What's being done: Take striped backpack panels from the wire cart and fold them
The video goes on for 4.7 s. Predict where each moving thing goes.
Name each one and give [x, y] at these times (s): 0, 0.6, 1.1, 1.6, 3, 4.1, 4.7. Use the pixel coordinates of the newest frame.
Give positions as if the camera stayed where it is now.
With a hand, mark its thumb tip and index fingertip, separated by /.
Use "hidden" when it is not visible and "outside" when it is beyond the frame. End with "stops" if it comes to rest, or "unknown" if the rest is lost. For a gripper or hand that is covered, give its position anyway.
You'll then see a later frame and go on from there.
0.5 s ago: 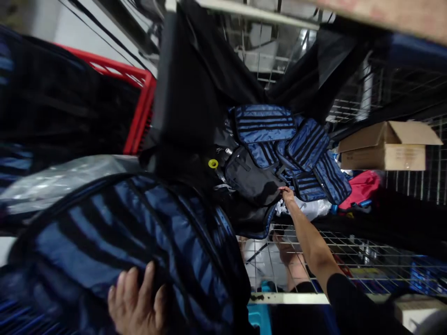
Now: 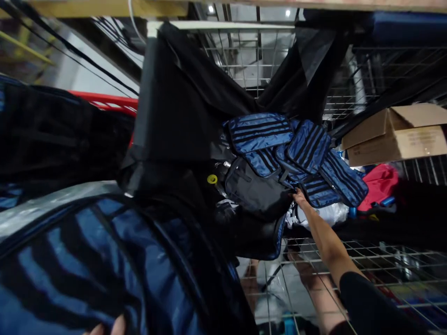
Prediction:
blue striped backpack panel: [257, 191] [291, 244] hidden hidden hidden hidden hidden
right hand: [292, 185]/[294, 185] [320, 219]/[319, 215] unknown

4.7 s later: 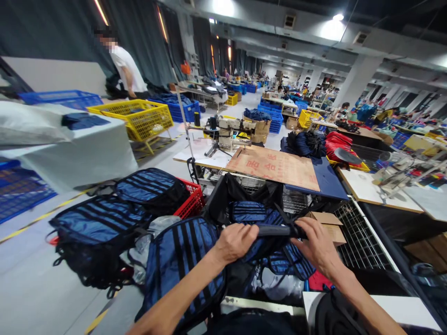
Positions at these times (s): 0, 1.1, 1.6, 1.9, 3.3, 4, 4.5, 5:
blue striped backpack panel: [269, 235] [273, 228] [267, 239] [274, 229] [183, 264] stops
blue striped backpack panel: hidden hidden hidden hidden hidden [237, 241] [238, 234] [284, 222]
left hand: [253, 234]/[258, 230] [207, 204]/[217, 200] [228, 208]/[231, 206] [210, 241]/[211, 238] [189, 269]/[185, 258] [181, 279]/[180, 261] [185, 271]/[181, 260] [240, 250]/[241, 246]
right hand: [297, 235]/[292, 224] [310, 231]/[308, 219] [288, 229]/[283, 223] [307, 209]/[307, 205] unknown

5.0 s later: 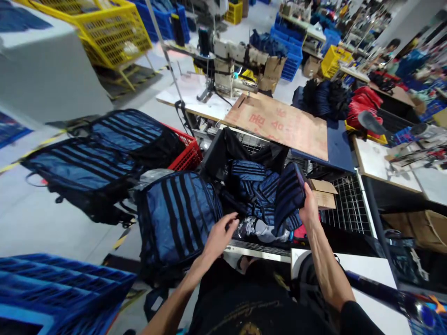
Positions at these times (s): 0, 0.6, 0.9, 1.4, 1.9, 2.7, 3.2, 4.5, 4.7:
blue striped backpack panel: [288, 197] [284, 218] [260, 212] [253, 220] [253, 223] [288, 232] hidden [273, 220] [280, 215]
left hand: [236, 221]/[238, 215] [263, 201]/[260, 194] [284, 222]/[279, 217] [257, 193]/[250, 192] [271, 242]/[269, 228] [230, 214]/[228, 210] [247, 210]/[245, 195] [235, 218]/[241, 217] [228, 190]/[242, 187]
right hand: [304, 183]/[300, 182] [333, 230]/[328, 228] [306, 240]/[303, 232] [266, 230]/[262, 234] [264, 222]/[259, 233] [302, 204]/[299, 204] unknown

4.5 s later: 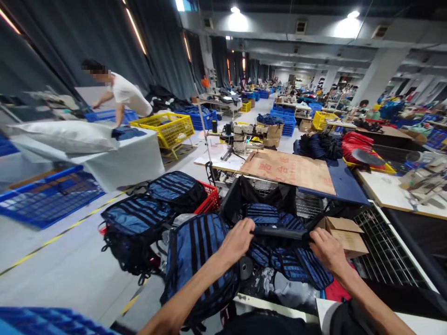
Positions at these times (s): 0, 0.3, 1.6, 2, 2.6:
blue striped backpack panel: [279, 237] [281, 227] [278, 250] [267, 257] [246, 242]
left hand: [249, 236]/[253, 234] [243, 208]/[252, 205] [212, 230]/[218, 229] [241, 246]/[247, 241] [194, 248]/[194, 246]
right hand: [312, 237]/[310, 241] [315, 228]/[314, 230] unknown

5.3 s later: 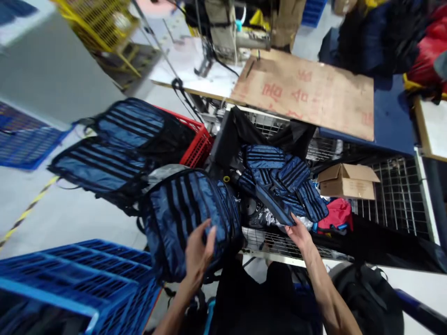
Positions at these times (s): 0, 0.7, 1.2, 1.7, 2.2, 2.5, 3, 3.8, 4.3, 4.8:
blue striped backpack panel: [269, 200] [279, 245] [280, 247] [280, 278] [302, 255] [252, 280] [285, 251] [378, 281] [299, 283] [306, 324]
left hand: [215, 226]/[211, 218] [295, 259]/[285, 248] [254, 191]/[254, 186] [292, 291]/[286, 273] [293, 311]/[275, 293] [284, 235]/[275, 220] [316, 267]/[304, 228] [222, 248]/[222, 213] outside/[343, 320] [258, 292]/[265, 292]
right hand: [289, 212]/[288, 213] [308, 311]/[298, 251] [293, 303]/[286, 301] [308, 255]/[302, 248] [334, 216]/[327, 223] [275, 243]/[276, 245] [309, 232]/[303, 214] [436, 285]/[399, 272] [333, 324]/[327, 314] outside/[356, 326]

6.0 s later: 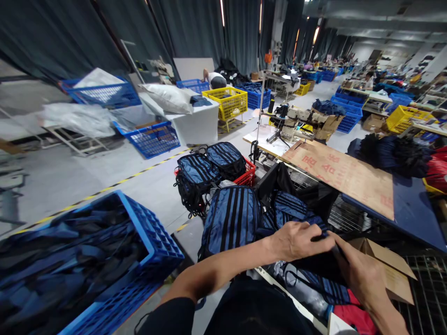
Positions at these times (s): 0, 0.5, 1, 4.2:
blue striped backpack panel: [321, 256] [353, 271] [329, 248] [235, 205]
left hand: [319, 242]/[326, 238] [288, 266]/[284, 254] [288, 212]/[298, 208] unknown

